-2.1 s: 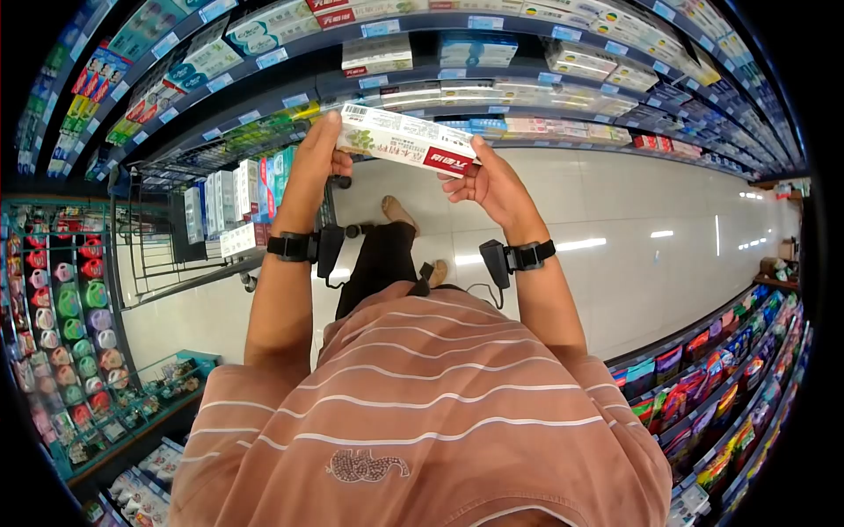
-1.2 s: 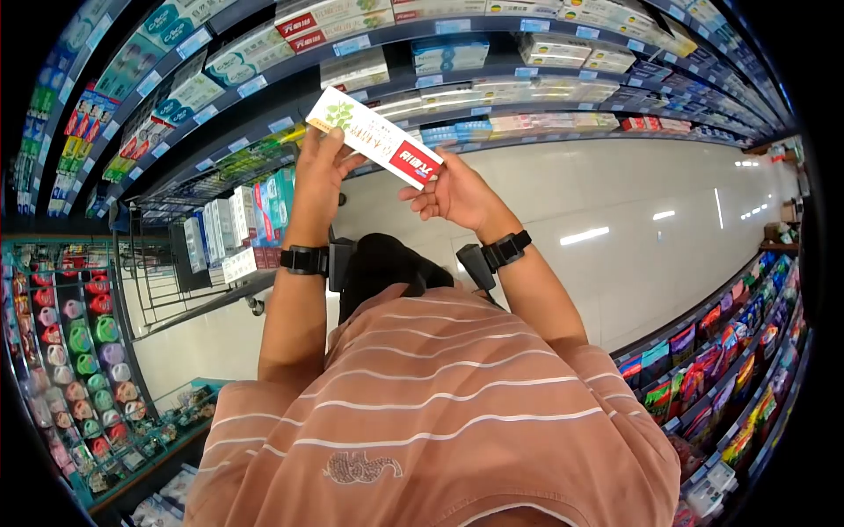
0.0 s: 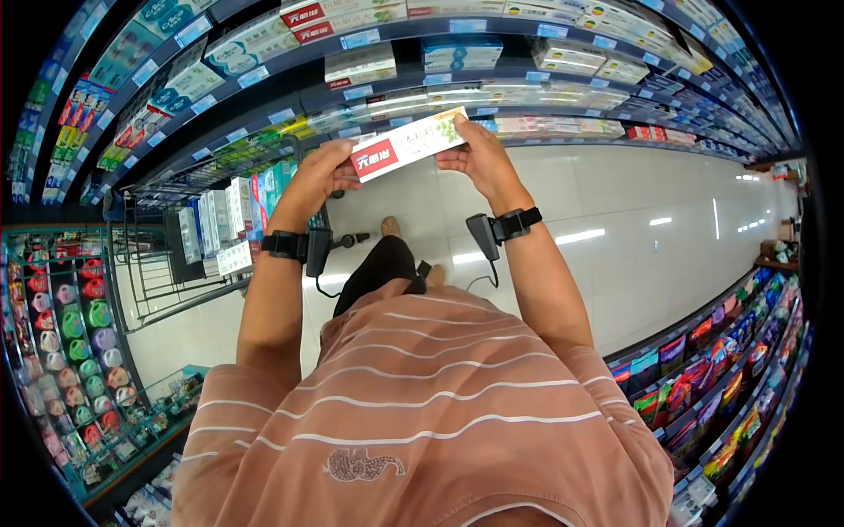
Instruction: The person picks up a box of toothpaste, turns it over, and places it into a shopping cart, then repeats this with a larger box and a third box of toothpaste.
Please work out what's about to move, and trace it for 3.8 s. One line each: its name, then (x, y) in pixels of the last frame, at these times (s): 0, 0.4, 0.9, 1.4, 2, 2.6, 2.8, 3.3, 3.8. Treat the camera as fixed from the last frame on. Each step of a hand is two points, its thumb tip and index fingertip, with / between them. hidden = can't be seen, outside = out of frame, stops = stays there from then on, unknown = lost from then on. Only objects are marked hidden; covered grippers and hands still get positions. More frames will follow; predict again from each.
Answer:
white and red toothpaste box: (409, 144) (380, 114) (362, 86) (362, 77) stops
left hand: (345, 142)/(360, 144) (334, 120)/(338, 118) (326, 83)/(325, 86) (331, 75)/(332, 77) (331, 77)/(330, 80) (332, 79)/(329, 80) (310, 85)/(306, 88) (244, 203)/(248, 206) (217, 219)/(219, 224)
right hand: (459, 116)/(449, 129) (422, 94)/(419, 105) (390, 80)/(396, 74) (390, 71)/(394, 73) (386, 65)/(393, 68) (387, 68)/(395, 67) (402, 87)/(407, 85) (379, 165)/(377, 166) (354, 184)/(352, 186)

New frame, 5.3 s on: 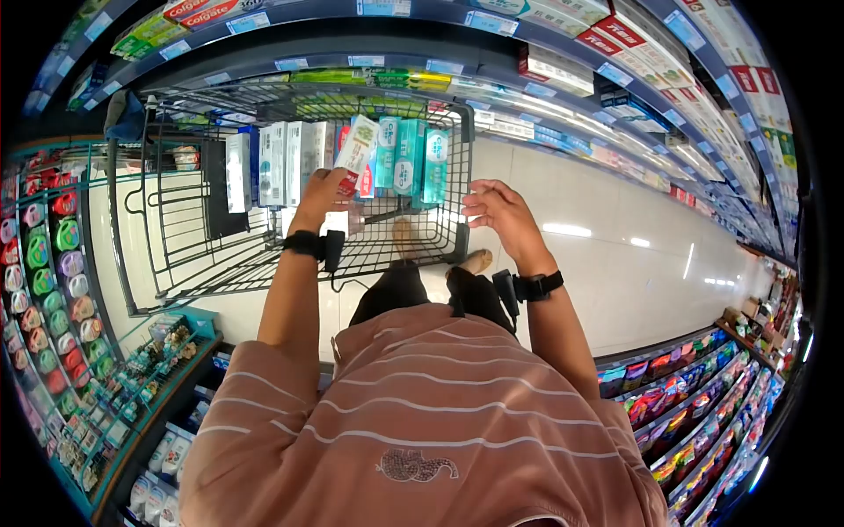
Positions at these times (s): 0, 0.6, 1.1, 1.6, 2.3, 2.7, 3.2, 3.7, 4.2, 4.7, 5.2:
white and red toothpaste box: (355, 154) (427, 181) (476, 157) (491, 160) (505, 158) (552, 137) (551, 158) (561, 155) (569, 117) (565, 95) (563, 85)
left hand: (345, 170)/(342, 176) (362, 176)/(375, 163) (397, 157)/(401, 116) (401, 134)/(424, 141) (482, 119)/(485, 115) (522, 185)/(513, 154) (497, 146)/(494, 133) (517, 141)/(510, 131) (546, 106)/(531, 89) (540, 76)/(519, 70) (538, 72)/(528, 66)
right hand: (485, 189)/(473, 187) (506, 153)/(483, 146) (554, 154)/(519, 157) (579, 171)/(539, 166) (535, 207)/(510, 200) (548, 189)/(522, 173) (591, 163)/(570, 153) (601, 169)/(582, 160) (605, 134)/(597, 128) (601, 103)/(594, 102) (595, 99)/(590, 96)

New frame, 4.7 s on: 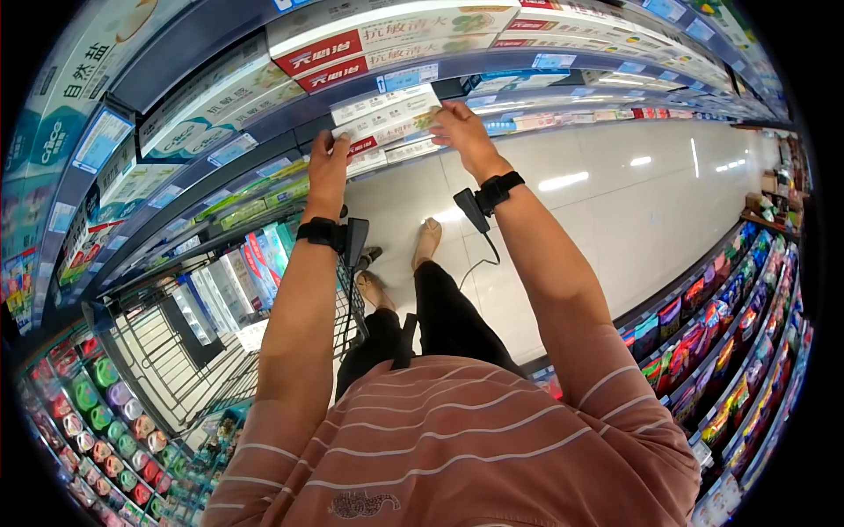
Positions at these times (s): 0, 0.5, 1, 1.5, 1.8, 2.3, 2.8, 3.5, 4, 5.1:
white and red toothpaste box: (388, 128) (386, 113) (385, 109) (384, 106) (385, 106) (385, 106) (378, 103) stops
white and red toothpaste box: hidden hidden hidden hidden hidden hidden (235, 280) (235, 280) (235, 273) (255, 291)
left hand: (342, 133)/(332, 130) (345, 124)/(340, 116) (338, 116)/(337, 118) (337, 112)/(332, 107) (336, 117)/(331, 114) (349, 114)/(345, 116) (237, 222)/(240, 219) (238, 296)/(234, 295) (238, 271)/(222, 263) (250, 291)/(239, 270)
right hand: (434, 110)/(433, 108) (433, 104)/(432, 99) (423, 98)/(426, 93) (423, 93)/(425, 90) (426, 98)/(427, 95) (421, 92)/(421, 93) (429, 146)/(428, 135) (371, 280)/(373, 266) (366, 302)/(366, 286) (350, 303)/(349, 286)

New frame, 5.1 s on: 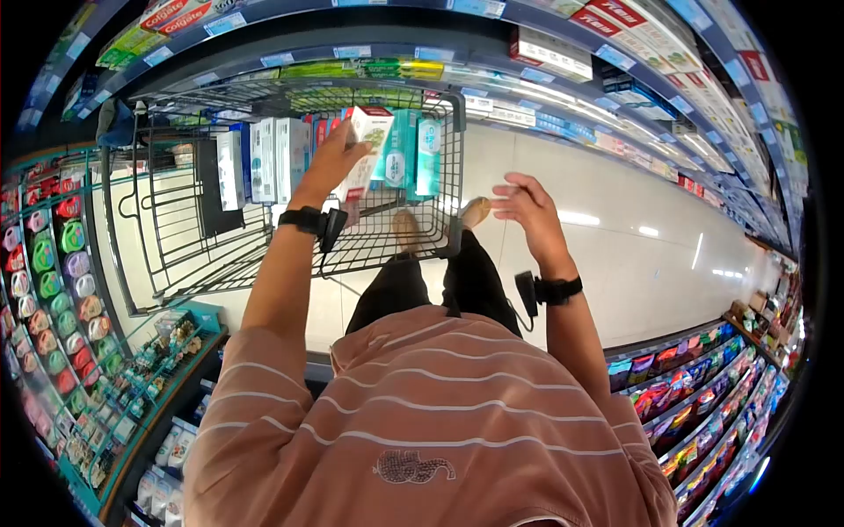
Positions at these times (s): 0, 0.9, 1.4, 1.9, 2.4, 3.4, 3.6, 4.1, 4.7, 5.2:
white and red toothpaste box: (361, 153) (480, 137) (472, 141) (464, 150) (453, 150) (479, 167) (502, 158) (520, 152) (570, 96) (579, 59)
left hand: (367, 145)/(356, 123) (388, 161)/(393, 132) (385, 150)/(391, 115) (373, 129)/(383, 129) (365, 116)/(376, 125) (466, 165)/(465, 132) (431, 137)/(440, 133) (468, 138)/(459, 115) (540, 78)/(519, 65) (552, 45)/(537, 38)
right hand: (514, 189)/(506, 177) (561, 147)/(543, 141) (554, 163)/(532, 141) (558, 158)/(525, 158) (542, 146)/(508, 162) (537, 139)/(516, 135) (563, 145)/(534, 145) (584, 163)/(557, 159) (609, 110)/(596, 103) (610, 74)/(600, 71)

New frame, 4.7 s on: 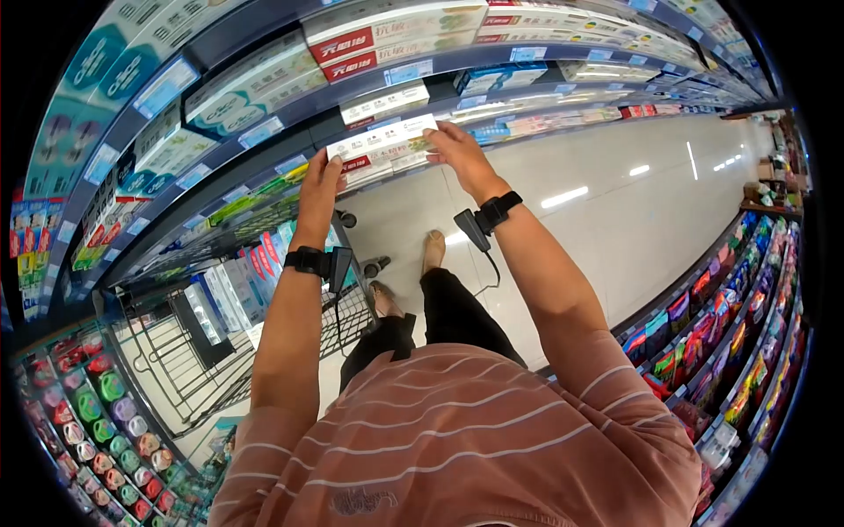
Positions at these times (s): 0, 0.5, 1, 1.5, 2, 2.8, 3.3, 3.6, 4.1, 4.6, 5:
white and red toothpaste box: (384, 146) (387, 97) (383, 102) (385, 101) (382, 94) stops
shrink-wrapped toothpaste multipack: hidden hidden hidden hidden (264, 337) (264, 337) (264, 337) (271, 333) (267, 333) (274, 330) (237, 354)
left hand: (337, 159)/(330, 149) (348, 109)/(342, 106) (348, 110)/(336, 109) (348, 109)/(338, 107) (285, 216)/(285, 209) (245, 309)/(244, 312) (250, 309)/(241, 305) (289, 330)/(275, 307) (294, 341)/(286, 306) (278, 341)/(273, 310) (239, 362)/(219, 319)
right hand: (428, 131)/(425, 127) (424, 87)/(422, 86) (418, 88)/(422, 86) (419, 85)/(422, 85) (426, 180)/(423, 184) (330, 281)/(331, 282) (338, 289)/(339, 290) (339, 289)/(341, 290) (358, 291)/(359, 294) (353, 289)/(354, 290) (313, 312)/(314, 285)

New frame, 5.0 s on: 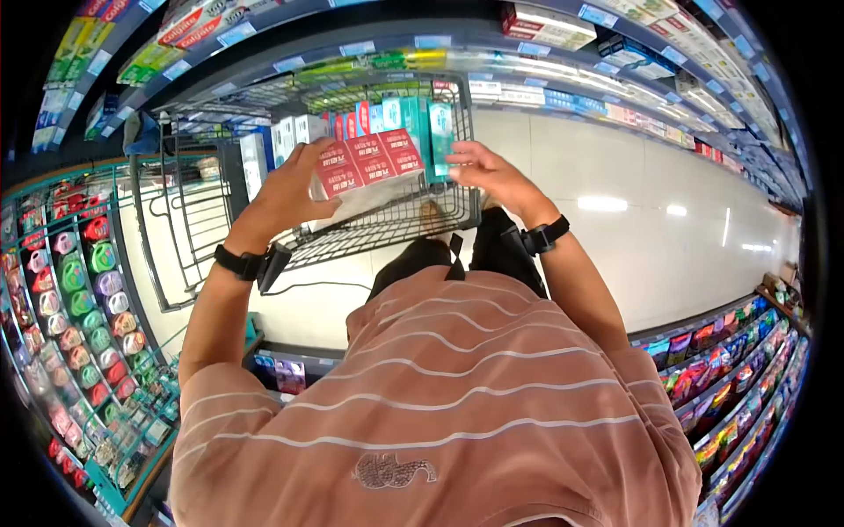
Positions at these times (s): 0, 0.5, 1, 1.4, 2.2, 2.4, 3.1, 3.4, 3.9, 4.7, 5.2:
shrink-wrapped toothpaste multipack: (368, 175) (422, 168) (473, 121) (464, 127) (472, 125) (482, 120) (485, 134) (491, 131) (470, 153) (401, 181) (403, 160)
left hand: (333, 203)/(332, 140) (356, 166)/(347, 80) (370, 107)/(381, 90) (363, 129)/(373, 101) (343, 85)/(378, 86) (397, 111)/(408, 104) (385, 93)/(409, 98) (383, 110)/(417, 107) (433, 166)/(428, 152) (395, 180)/(385, 171) (399, 155)/(390, 149)
right hand: (455, 170)/(452, 149) (453, 168)/(441, 117) (520, 103)/(486, 104) (522, 113)/(486, 109) (527, 151)/(493, 142) (523, 153)/(494, 143) (535, 144)/(512, 136) (546, 145)/(523, 133) (531, 147)/(510, 140) (483, 140)/(473, 146) (488, 134)/(473, 136)

